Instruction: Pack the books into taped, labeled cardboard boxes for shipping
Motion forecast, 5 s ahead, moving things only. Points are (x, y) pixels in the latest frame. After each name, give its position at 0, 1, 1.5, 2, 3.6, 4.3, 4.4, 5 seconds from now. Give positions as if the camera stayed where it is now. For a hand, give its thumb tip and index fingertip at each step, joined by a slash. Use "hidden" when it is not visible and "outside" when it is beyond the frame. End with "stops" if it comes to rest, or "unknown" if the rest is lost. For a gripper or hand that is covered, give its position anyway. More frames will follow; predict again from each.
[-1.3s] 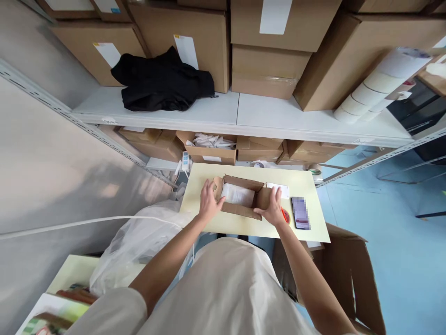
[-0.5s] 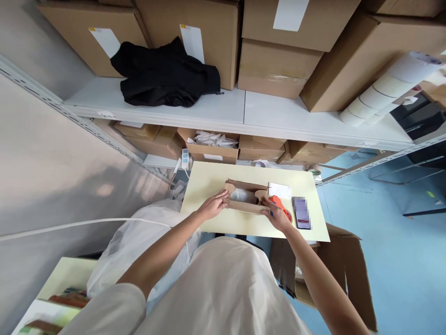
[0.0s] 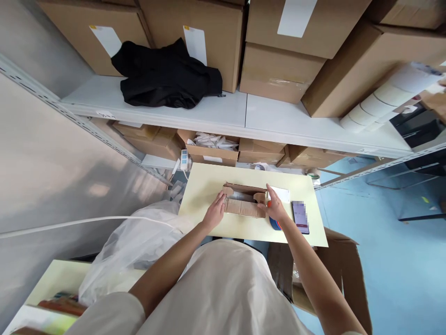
blue and orange tape dispenser: (275, 221) (288, 208) (287, 204) (266, 195) (265, 203) (271, 204) (288, 204) (278, 205)
left hand: (223, 204)/(227, 194) (246, 218)/(242, 198) unknown
right hand: (260, 204)/(267, 186) (274, 213)/(275, 206) (283, 213)/(282, 217) (260, 196)/(267, 205) (267, 202)/(278, 208) (272, 202)/(285, 208) (285, 203)/(297, 209) (278, 205)/(287, 209)

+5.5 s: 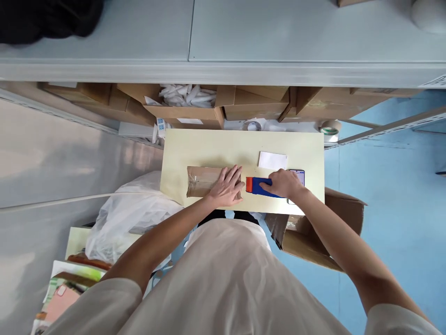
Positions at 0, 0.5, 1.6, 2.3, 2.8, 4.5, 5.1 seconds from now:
small cardboard box: (213, 181) (213, 180) (215, 183) (214, 180) (213, 166) (216, 176) (216, 176)
blue and orange tape dispenser: (263, 187) (248, 184) (258, 186) (263, 187) (263, 187) (263, 186) (254, 194)
left hand: (242, 199)/(244, 184) (242, 197)/(246, 182) (199, 201)/(189, 176) (196, 193)/(192, 175) (192, 167)/(191, 162) (264, 159)/(261, 171) (250, 173)/(245, 171)
right hand: (260, 184)/(273, 186) (247, 181)/(252, 179) (254, 199)/(263, 182) (232, 197)/(237, 179) (234, 164)/(238, 161) (271, 193)/(268, 197) (266, 195)/(256, 202)

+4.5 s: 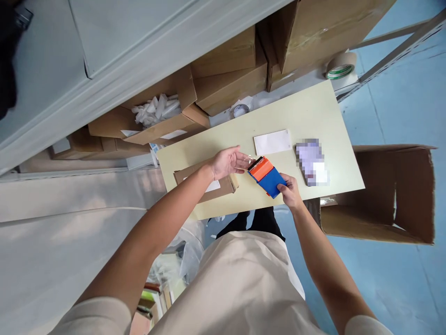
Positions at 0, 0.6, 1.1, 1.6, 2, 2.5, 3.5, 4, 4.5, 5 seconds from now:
small cardboard box: (210, 184) (210, 184) (210, 187) (202, 190) (205, 184) (203, 184) (188, 172) (189, 170) (200, 177) (203, 178)
blue and orange tape dispenser: (267, 177) (260, 189) (242, 213) (247, 200) (237, 166) (237, 165) (234, 153) (243, 193) (233, 154) (253, 203)
left hand: (250, 148)/(255, 163) (247, 167)/(240, 167) (229, 174)/(232, 162) (218, 178)/(216, 170) (219, 166)/(218, 149) (220, 166)/(218, 151) (211, 167)/(197, 145) (210, 166)/(195, 144) (213, 168)/(201, 145) (213, 164)/(198, 144)
right hand: (275, 184)/(276, 188) (273, 187)/(265, 197) (250, 205)/(243, 213) (255, 189)/(244, 192) (240, 152)/(234, 158) (242, 176)/(236, 155) (238, 162)/(230, 147) (247, 207)/(244, 183) (238, 158)/(229, 143) (259, 217)/(253, 194)

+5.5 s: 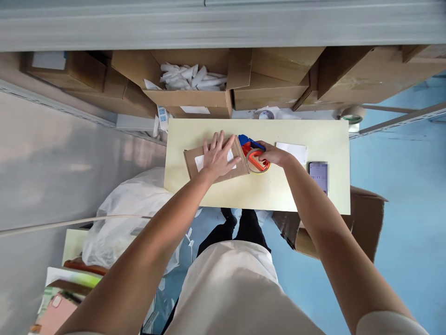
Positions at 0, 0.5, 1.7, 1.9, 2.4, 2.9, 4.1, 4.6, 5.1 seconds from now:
small cardboard box: (217, 160) (217, 161) (224, 165) (223, 166) (225, 165) (237, 177) (232, 170) stops
blue and orange tape dispenser: (255, 154) (266, 205) outside outside outside stops
left hand: (238, 160)/(232, 137) (240, 159)/(233, 136) (214, 176)/(198, 158) (208, 185)/(190, 169) (205, 191)/(202, 176) (206, 172)/(206, 175) (264, 148)/(264, 146) (266, 146)/(265, 145) (283, 144)/(288, 144)
right hand: (262, 160)/(252, 147) (275, 206)/(259, 187) outside outside (248, 194)/(247, 173) unknown

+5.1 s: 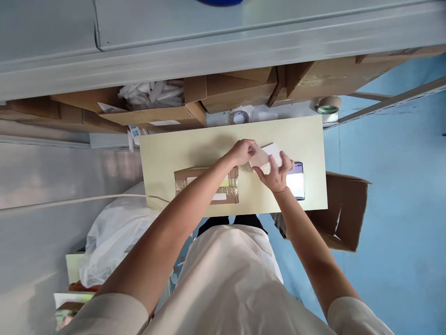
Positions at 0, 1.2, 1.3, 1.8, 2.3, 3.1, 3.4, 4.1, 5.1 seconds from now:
white shipping label: (263, 156) (252, 156) (255, 155) (247, 132) (239, 134) (234, 136) (243, 148) (175, 245) (166, 298)
small white paper slip: (272, 152) (271, 152) (271, 148) (262, 141) (264, 136) (263, 142) (262, 143) (260, 147) (260, 147)
left hand: (254, 154)/(259, 152) (244, 150)/(248, 149) (246, 150)/(249, 150) (240, 134)/(236, 141) (261, 145)/(263, 147) (247, 126)/(247, 132) (236, 129)/(237, 137) (168, 277)/(184, 253) (150, 332)/(168, 308)
right hand: (257, 166)/(263, 153) (250, 173)/(265, 155) (251, 170)/(261, 153) (258, 152)/(258, 147) (258, 152)/(258, 152) (266, 156)/(260, 156) (255, 174)/(260, 151) (184, 266)/(168, 262) (174, 309)/(156, 311)

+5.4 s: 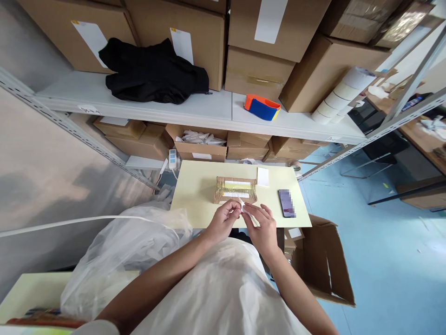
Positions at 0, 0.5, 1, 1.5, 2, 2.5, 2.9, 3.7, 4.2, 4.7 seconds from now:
white shipping label: (242, 206) (235, 205) (233, 195) (255, 179) (255, 180) (247, 174) (249, 192) (237, 189) stops
label backing paper: hidden hidden (221, 193) (219, 160) hidden hidden hidden hidden hidden hidden
left hand: (242, 209)/(240, 215) (240, 214)/(238, 220) (213, 192)/(211, 198) (204, 155)/(205, 158) unknown
right hand: (245, 215)/(239, 210) (242, 215)/(239, 213) (250, 198)/(249, 202) (269, 188)/(268, 191) (267, 189)/(265, 190) (258, 190)/(261, 176) (263, 186)/(260, 190) (248, 192)/(251, 185) (240, 198)/(241, 185) (240, 204)/(240, 188)

